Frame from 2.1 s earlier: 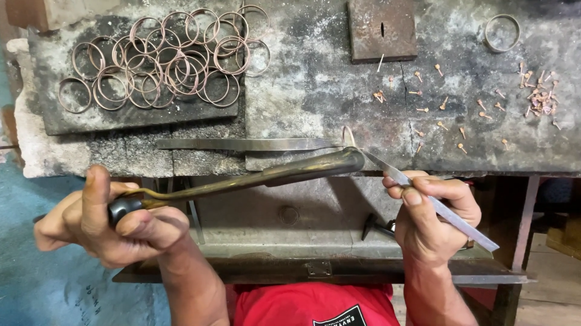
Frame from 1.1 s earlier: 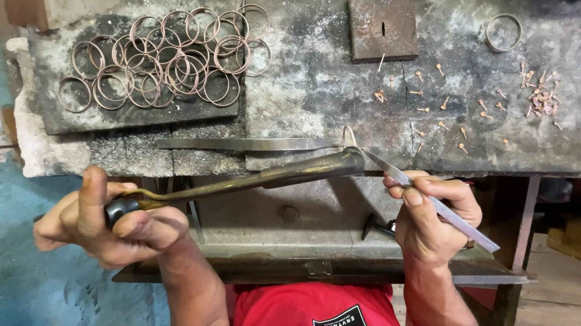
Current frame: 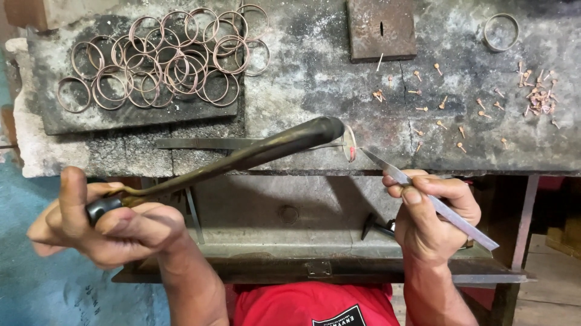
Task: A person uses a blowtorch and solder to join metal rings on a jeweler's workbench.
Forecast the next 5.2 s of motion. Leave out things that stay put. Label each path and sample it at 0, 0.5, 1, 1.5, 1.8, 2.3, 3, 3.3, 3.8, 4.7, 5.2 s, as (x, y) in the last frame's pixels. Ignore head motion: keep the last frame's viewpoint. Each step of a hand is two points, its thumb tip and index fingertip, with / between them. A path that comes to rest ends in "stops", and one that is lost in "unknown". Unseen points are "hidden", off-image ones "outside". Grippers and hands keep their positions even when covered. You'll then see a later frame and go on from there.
brass blowtorch: (216, 168) (231, 184) (234, 183) (234, 181) (231, 181) (229, 179) (207, 148) (208, 153) (212, 168) (206, 148) (196, 140)
straight steel tweezers: (430, 199) (431, 200) (431, 200) (430, 199) (430, 199) (431, 199) (435, 208) (405, 229) (382, 236) (428, 206) (451, 190)
thin copper ring: (349, 143) (349, 143) (349, 143) (349, 143) (349, 143) (349, 143) (349, 143) (349, 143) (349, 143) (350, 141) (368, 141)
left hand: (106, 219)/(69, 172) (122, 223)/(95, 171) (129, 218)/(100, 167) (128, 218)/(98, 168) (125, 221)/(95, 169) (123, 220)/(95, 167) (95, 211)/(72, 163) (95, 213)/(72, 169) (92, 222)/(81, 174) (91, 210)/(72, 162) (87, 210)/(71, 157)
right hand: (409, 193)/(421, 187) (412, 195)/(422, 186) (410, 194)/(420, 188) (410, 195)/(421, 187) (411, 194)/(421, 188) (411, 195)/(422, 187) (420, 203)/(433, 181) (386, 221)/(398, 206) (371, 218)/(376, 213) (413, 185)/(406, 179) (427, 174)/(428, 166)

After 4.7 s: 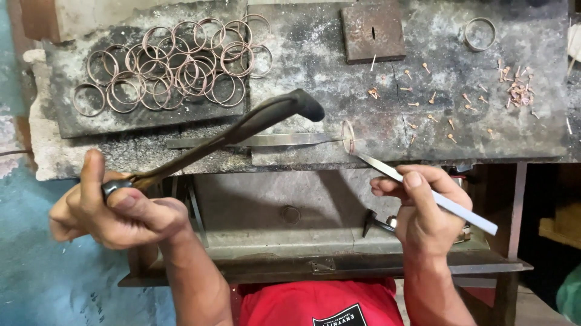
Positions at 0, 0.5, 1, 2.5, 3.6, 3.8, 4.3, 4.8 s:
brass blowtorch: (216, 143) (208, 135) (206, 137) (134, 99) (93, 85) (110, 81) (240, 57) (350, 58)
straight steel tweezers: (425, 193) (445, 178) (444, 178) (439, 101) (376, 46) (450, 92) (419, 195) (432, 176)
thin copper ring: (349, 137) (365, 136) (419, 156) hidden hidden hidden hidden hidden
thin copper ring: (237, 60) (237, 60) (237, 60) (237, 60) (250, 62) (330, 123) (342, 136) (362, 138)
left hand: (114, 199)/(94, 156) (110, 198)/(93, 152) (107, 200)/(92, 154) (91, 182)/(52, 155) (52, 193)/(43, 171) (64, 182)/(49, 163) (233, 139)/(192, 122) (284, 146)/(275, 130)
right hand: (410, 174)/(403, 169) (422, 164)/(422, 157) (455, 167)/(436, 164) (378, 78)/(385, 58) (320, 64)/(321, 50) (389, 116)/(385, 99) (380, 185)/(387, 169) (428, 168)/(424, 159)

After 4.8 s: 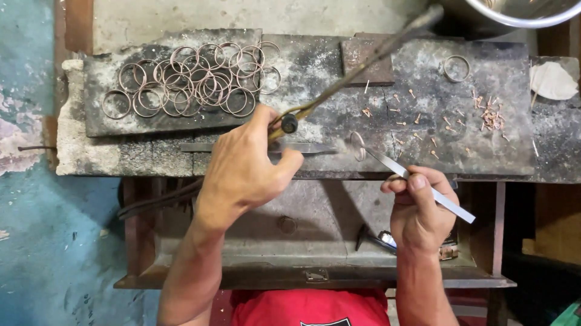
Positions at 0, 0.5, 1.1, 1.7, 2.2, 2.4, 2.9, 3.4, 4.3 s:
brass blowtorch: (350, 77) (350, 77) (334, 73) (351, 79) (351, 76) (351, 79) (234, 58) (226, 126) (253, 165)
straight steel tweezers: (419, 185) (407, 185) (421, 197) (412, 187) (413, 180) (416, 185) (426, 143) (426, 142) (422, 192)
thin copper ring: (358, 147) (342, 149) (345, 146) stops
short solder wire: (367, 87) (367, 87) (367, 87) (367, 87) (367, 87) (367, 87) (367, 87) (366, 87) (357, 152)
left hand: (290, 148)/(282, 135) (290, 151)/(280, 131) (285, 143)/(267, 136) (287, 151)/(278, 129) (288, 152)/(278, 127) (291, 151)/(278, 129) (210, 150)/(162, 124) (155, 183)/(150, 159) (168, 191)/(151, 143)
right hand: (416, 176)/(412, 170) (400, 177)/(398, 169) (410, 192)/(417, 179) (392, 174)/(391, 170) (395, 166)/(392, 165) (401, 170)/(395, 169) (402, 128)/(412, 119) (401, 126)/(408, 120) (410, 194)/(415, 184)

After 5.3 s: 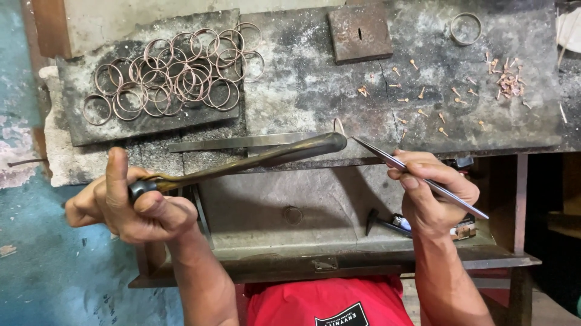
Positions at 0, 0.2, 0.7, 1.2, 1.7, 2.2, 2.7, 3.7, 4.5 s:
brass blowtorch: (236, 166) (235, 164) (233, 163) (233, 164) (227, 153) (202, 132) (208, 133) (211, 134) (212, 138)
straight steel tweezers: (419, 177) (419, 177) (417, 177) (416, 178) (440, 171) (442, 109) (446, 110) (448, 138) (425, 182)
short solder wire: (349, 137) (347, 136) (345, 136) hidden hidden hidden hidden (354, 60) (354, 60)
small copper stud pin: (362, 91) (362, 91) (362, 91) (362, 91) (362, 91) (362, 91) (362, 91) (362, 91) (374, 122)
left hand: (144, 204)/(117, 154) (142, 201)/(114, 151) (142, 201)/(117, 151) (142, 200)/(117, 150) (134, 196)/(110, 151) (115, 185)/(90, 148) (121, 181)/(97, 141) (128, 176)/(118, 141) (127, 179)/(117, 142)
right hand: (405, 182)/(414, 169) (404, 183)/(413, 170) (401, 182)/(412, 169) (398, 181)/(409, 169) (419, 165)/(428, 152) (405, 90)/(411, 88) (405, 95)/(414, 87) (419, 123)/(430, 114) (411, 178)/(416, 168)

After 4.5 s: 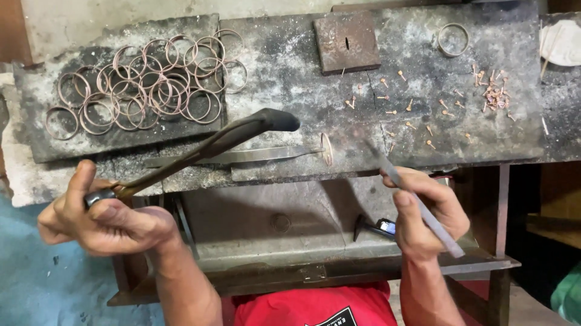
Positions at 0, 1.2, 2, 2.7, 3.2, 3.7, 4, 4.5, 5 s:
brass blowtorch: (192, 156) (223, 185) (221, 184) (221, 187) (220, 182) (230, 181) (229, 180) (230, 180) (224, 181)
straight steel tweezers: (414, 197) (412, 185) (412, 180) (412, 177) (413, 180) (414, 182) (415, 182) (416, 181) (413, 185)
small copper stud pin: (363, 136) (340, 151) (336, 153) (334, 151) (335, 158) (333, 162) (332, 162) (332, 162) (339, 159)
left hand: (95, 210)/(84, 164) (121, 233)/(105, 183) (125, 234)/(109, 184) (122, 232)/(102, 184) (126, 226)/(115, 180) (137, 218)/(126, 177) (137, 218)/(124, 178) (136, 221)/(124, 178) (132, 228)/(120, 184)
right hand: (400, 194)/(405, 183) (396, 185)/(401, 172) (397, 180)/(399, 166) (395, 179)/(396, 164) (397, 181)/(398, 167) (394, 181)/(396, 170) (393, 180)/(394, 170) (390, 178)/(393, 169) (396, 186)/(401, 174)

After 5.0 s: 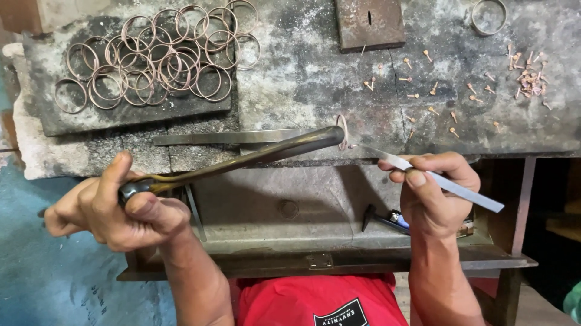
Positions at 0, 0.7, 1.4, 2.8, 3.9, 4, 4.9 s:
brass blowtorch: (231, 163) (228, 168) (227, 169) (228, 168) (228, 172) (228, 174) (228, 178)
left hand: (136, 206)/(126, 161) (124, 209)/(112, 160) (123, 209)/(111, 160) (127, 207)/(114, 157) (126, 210)/(112, 163) (126, 211)/(112, 164) (124, 217)/(104, 166)

